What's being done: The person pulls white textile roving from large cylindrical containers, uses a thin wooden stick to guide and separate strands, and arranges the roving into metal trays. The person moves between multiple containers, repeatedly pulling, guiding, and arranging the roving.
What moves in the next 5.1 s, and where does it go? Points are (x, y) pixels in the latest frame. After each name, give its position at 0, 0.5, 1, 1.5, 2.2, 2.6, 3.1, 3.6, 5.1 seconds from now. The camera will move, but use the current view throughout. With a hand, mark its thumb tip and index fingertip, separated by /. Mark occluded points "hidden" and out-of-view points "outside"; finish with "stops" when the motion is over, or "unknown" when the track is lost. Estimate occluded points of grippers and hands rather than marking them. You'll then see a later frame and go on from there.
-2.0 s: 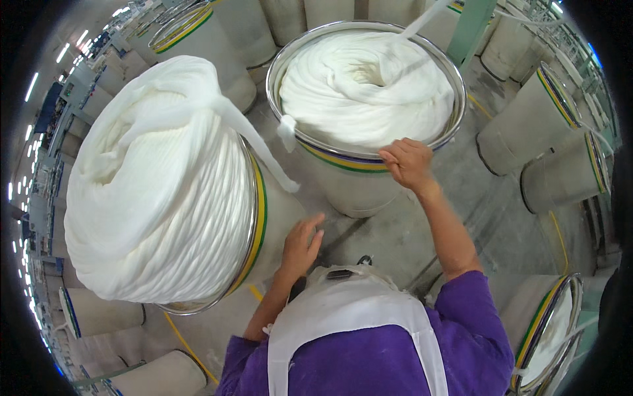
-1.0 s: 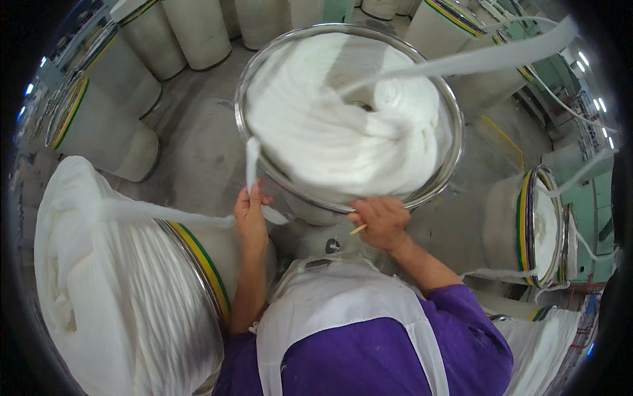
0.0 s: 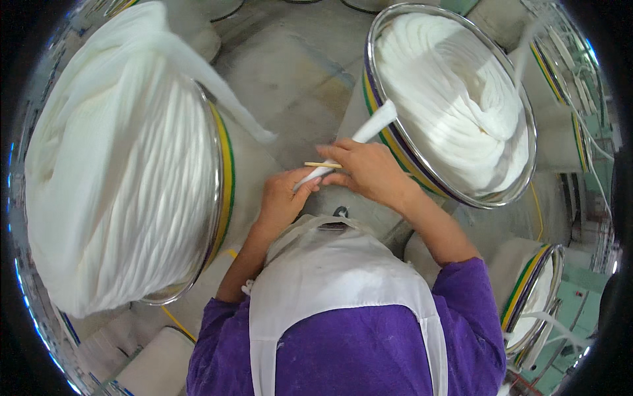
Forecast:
thin wooden stick: (322, 165) (391, 150) (394, 161) (381, 144) (344, 177) (351, 199) (362, 200) (402, 244) (393, 158)
long thick white roving strand: (223, 94) (251, 71) (257, 103) (266, 84) (266, 108) (282, 103) (268, 109) (270, 106) (273, 74)
short white roving tail: (361, 134) (343, 138) (353, 128) (351, 123) (379, 130) (379, 130) (379, 130) (379, 130) (364, 123)
left hand: (313, 181)/(316, 173) (298, 128)/(289, 117) (311, 175)/(316, 169) (338, 158)/(343, 151) (318, 191)/(319, 180) (319, 149)/(332, 152) (304, 139)/(318, 144) (313, 169)/(317, 165) (333, 145)/(341, 133)
right hand: (327, 176)/(332, 160) (367, 140)/(358, 161) (375, 136)/(359, 156) (367, 137)/(357, 135) (326, 200)/(328, 199) (341, 217)/(345, 212) (362, 209)/(370, 206) (371, 229)/(370, 226) (355, 152)/(362, 132)

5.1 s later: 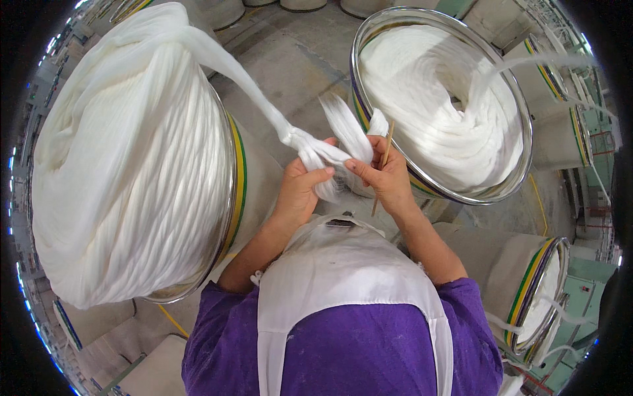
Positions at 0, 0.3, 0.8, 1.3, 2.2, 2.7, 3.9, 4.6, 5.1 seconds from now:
thin wooden stick: (383, 166) (389, 171) (411, 171) (382, 106) (361, 128) (338, 140) (396, 166) (403, 125) (501, 269)
long thick white roving strand: (262, 104) (251, 101) (254, 94) (286, 97) (269, 83) (272, 81) (269, 100) (256, 84) (243, 146)
short white roving tail: (356, 134) (355, 142) (365, 149) (384, 189) (357, 192) (359, 190) (355, 166) (366, 139) (345, 164)
left hand: (326, 158)/(335, 145) (313, 143)/(322, 138) (339, 149)/(335, 126) (385, 193)/(393, 183) (372, 200)/(377, 184) (372, 192)/(381, 182) (379, 172)/(384, 172) (372, 143)/(377, 165) (308, 224)/(309, 207)
right hand: (346, 164)/(353, 144) (354, 162)/(356, 157) (399, 140)/(389, 133) (367, 74)/(333, 97) (375, 197)/(371, 161) (368, 184)/(357, 162) (388, 153)/(378, 139) (386, 102)/(378, 98) (497, 296)/(503, 282)

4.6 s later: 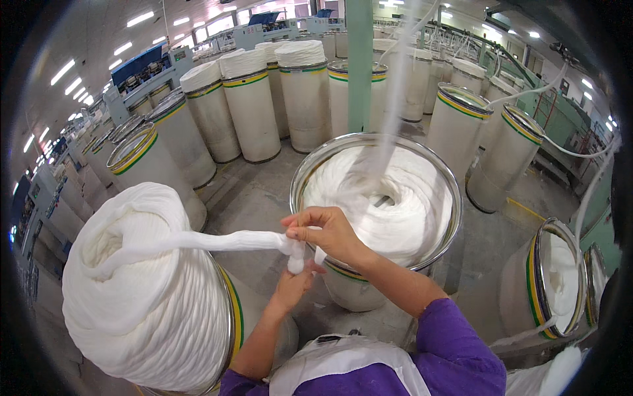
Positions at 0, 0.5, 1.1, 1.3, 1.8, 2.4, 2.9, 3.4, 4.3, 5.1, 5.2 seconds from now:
thin wooden stick: (309, 243) (385, 291) (274, 356) (233, 382) outside (164, 360) (169, 313) (192, 277) (239, 213) (303, 94) (304, 86)
long thick white roving strand: (228, 242) (233, 284) (248, 306) (248, 306) (248, 306) (248, 306) (248, 306) (248, 306) (248, 306) hidden hidden
short white roving tail: (309, 259) (307, 283) (289, 266) (289, 266) (289, 266) (289, 266) (289, 266) (289, 266) (289, 266) hidden hidden
left hand: (311, 261)/(323, 274) (296, 334)/(294, 322) outside outside outside outside (143, 384)/(143, 385) (112, 215)/(114, 215) (174, 187)/(175, 191) (243, 165)/(244, 167) (248, 163)/(248, 166)
right hand: (292, 234)/(291, 233) (400, 309)/(390, 297) (279, 366)/(281, 362) (240, 389)/(240, 386) outside (143, 366)/(146, 362) (166, 318)/(173, 321) (183, 315)/(190, 321) (233, 212)/(234, 219) (299, 93)/(300, 100) (301, 84)/(302, 90)

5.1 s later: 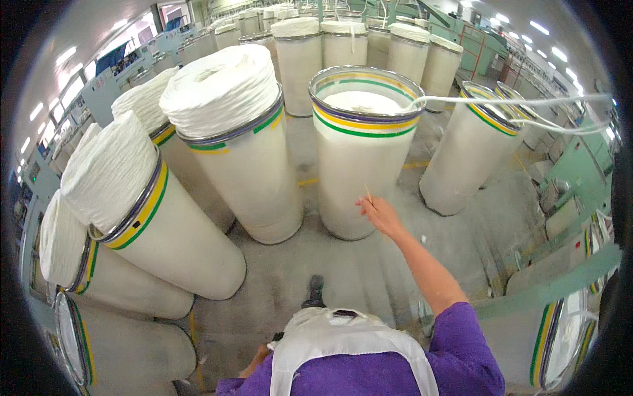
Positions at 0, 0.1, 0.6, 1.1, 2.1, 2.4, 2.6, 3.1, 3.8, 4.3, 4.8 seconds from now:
thin wooden stick: (369, 196) (359, 170) hidden hidden hidden (387, 160) (381, 114) hidden hidden hidden (261, 36)
striped can, partly filled: (361, 148) (361, 148) (366, 138) (380, 139) (453, 173) (453, 173) (453, 173) (453, 173) hidden hidden hidden
left hand: (275, 343)/(276, 343) (277, 335)/(278, 335) (286, 228)/(287, 230) (296, 271)/(295, 269) (315, 171)/(313, 176) (316, 144)/(313, 147) (303, 134)/(301, 138) (265, 132)/(266, 135) (239, 109)/(239, 112) (238, 49)/(238, 49) (250, 39)/(249, 40)
right hand: (363, 198)/(364, 210) (351, 171)/(349, 181) (332, 113)/(336, 113) (407, 127)/(411, 131) (391, 206)/(390, 213) (381, 159)/(381, 164) (377, 109)/(377, 116) (336, 115)/(340, 120) (249, 59)/(251, 61) (258, 37)/(258, 38) (261, 35)/(261, 37)

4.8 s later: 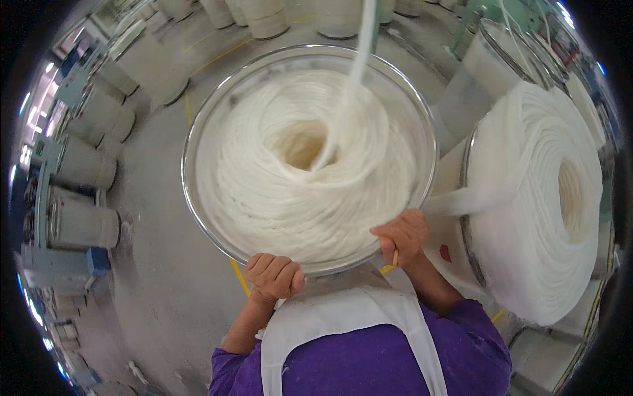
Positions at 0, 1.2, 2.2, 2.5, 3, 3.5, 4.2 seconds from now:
plain white can with metal rim: (311, 168) (322, 40) (315, 9) stops
coil of white roving: (309, 163) (309, 163) (334, 32) (332, 32) (334, 24) (333, 21) (321, 21)
left hand: (298, 264)/(293, 270) (318, 31)/(306, 29) (296, 18)/(293, 20) (300, 11)/(303, 11) (307, 12)/(309, 11) (307, 6)/(305, 8) (339, 44)/(336, 49)
right hand: (379, 237)/(378, 234) (349, 17)/(349, 18) (337, 45)/(339, 53) (339, 44)/(340, 48) outside (324, 13)/(331, 20) (324, 5)/(323, 7)

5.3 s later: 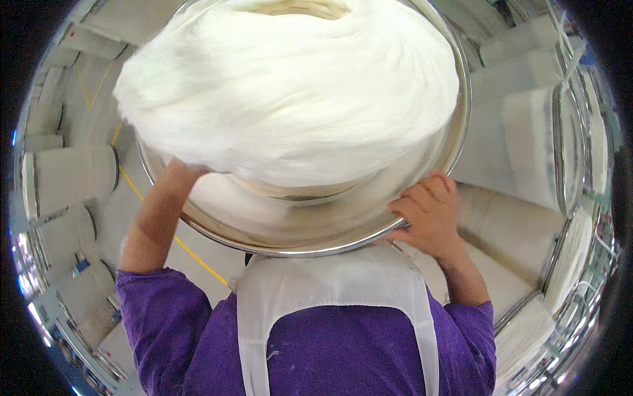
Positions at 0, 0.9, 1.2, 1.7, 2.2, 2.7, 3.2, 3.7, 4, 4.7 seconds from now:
coil of white roving: (292, 84) (337, 68) (338, 65) (321, 39) (320, 54) (278, 93) (274, 82) (270, 75) (276, 55) (288, 44)
left hand: (239, 152)/(234, 109) (380, 216)/(374, 202) (384, 209)/(384, 191) (331, 164)/(333, 127) (238, 111)/(256, 92) (201, 108)/(206, 89) (333, 190)/(331, 180) (300, 157)/(310, 135) (272, 116)/(288, 90) (258, 90)/(281, 71)
right hand: (382, 237)/(398, 206) (326, 183)/(325, 176) (328, 187)/(327, 182) (443, 184)/(453, 153) (349, 246)/(367, 217) (342, 184)/(333, 170) (305, 180)/(302, 171) (301, 196)/(312, 186) (293, 196)/(304, 172) (290, 183)/(296, 165)

